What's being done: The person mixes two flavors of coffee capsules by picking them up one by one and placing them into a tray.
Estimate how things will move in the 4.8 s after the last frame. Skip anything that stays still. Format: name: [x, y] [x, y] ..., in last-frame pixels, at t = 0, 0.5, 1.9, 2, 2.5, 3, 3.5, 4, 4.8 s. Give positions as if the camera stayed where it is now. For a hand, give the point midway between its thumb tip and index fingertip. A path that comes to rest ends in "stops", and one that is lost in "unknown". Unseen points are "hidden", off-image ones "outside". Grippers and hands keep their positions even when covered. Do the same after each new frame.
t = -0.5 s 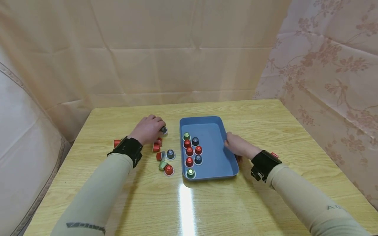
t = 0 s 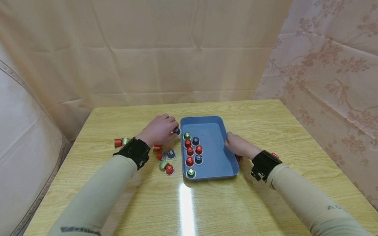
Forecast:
dark blue coffee capsule: [177, 131] [189, 139] [201, 168] stops
left hand: [177, 133] [189, 139] [201, 168] [201, 168] [201, 168] [197, 156] [176, 134] [158, 127] [160, 128]

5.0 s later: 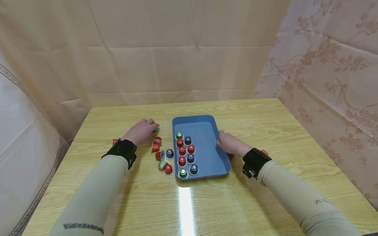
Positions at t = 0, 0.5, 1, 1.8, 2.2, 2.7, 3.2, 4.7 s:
dark blue coffee capsule: hidden [156, 130] [166, 125] [184, 128] [192, 136] [195, 145] [200, 153] [201, 157]

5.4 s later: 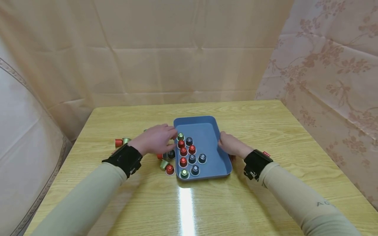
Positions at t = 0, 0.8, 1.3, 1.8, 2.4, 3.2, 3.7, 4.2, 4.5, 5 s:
dark blue coffee capsule: [171, 154] [171, 152] [170, 148] [171, 140] [184, 145] [202, 159] [206, 166] [206, 171] [204, 172] [204, 173]
left hand: [175, 143] [173, 154] [172, 149] [173, 142] [186, 147] [203, 161] [207, 167] [206, 170] [204, 170] [198, 166]

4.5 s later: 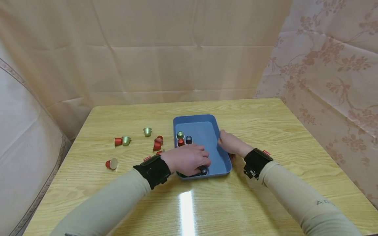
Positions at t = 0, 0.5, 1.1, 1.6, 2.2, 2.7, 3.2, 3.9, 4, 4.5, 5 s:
red coffee capsule: [170, 169] [170, 169] [170, 169] [170, 169] [170, 167] [169, 166] [168, 161] [172, 155] [174, 154] [188, 150] [198, 145]
left hand: [204, 169] [198, 165] [181, 163] [175, 167] [173, 167] [171, 167] [170, 162] [175, 156] [177, 154] [189, 151] [199, 147]

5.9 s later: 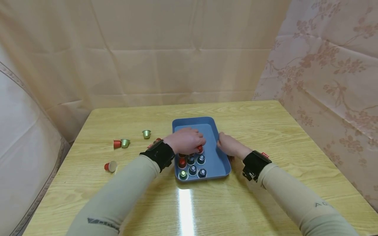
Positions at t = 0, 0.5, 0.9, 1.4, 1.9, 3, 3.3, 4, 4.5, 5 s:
green coffee capsule: [157, 165] [157, 165] [157, 165] [157, 165] [157, 165] [158, 164] [156, 161] [156, 157] [158, 156] [162, 154]
left hand: [200, 149] [198, 149] [190, 149] [175, 152] [161, 161] [159, 163] [159, 162] [159, 157] [160, 157] [163, 155]

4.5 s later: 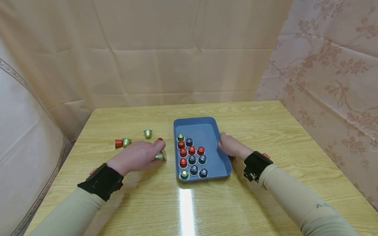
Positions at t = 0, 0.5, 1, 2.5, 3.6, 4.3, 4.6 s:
green coffee capsule: [159, 156] [163, 153] [170, 149] [194, 140] [199, 144] stops
left hand: [162, 156] [164, 154] [171, 151] [195, 142] [201, 144] [187, 137] [171, 132]

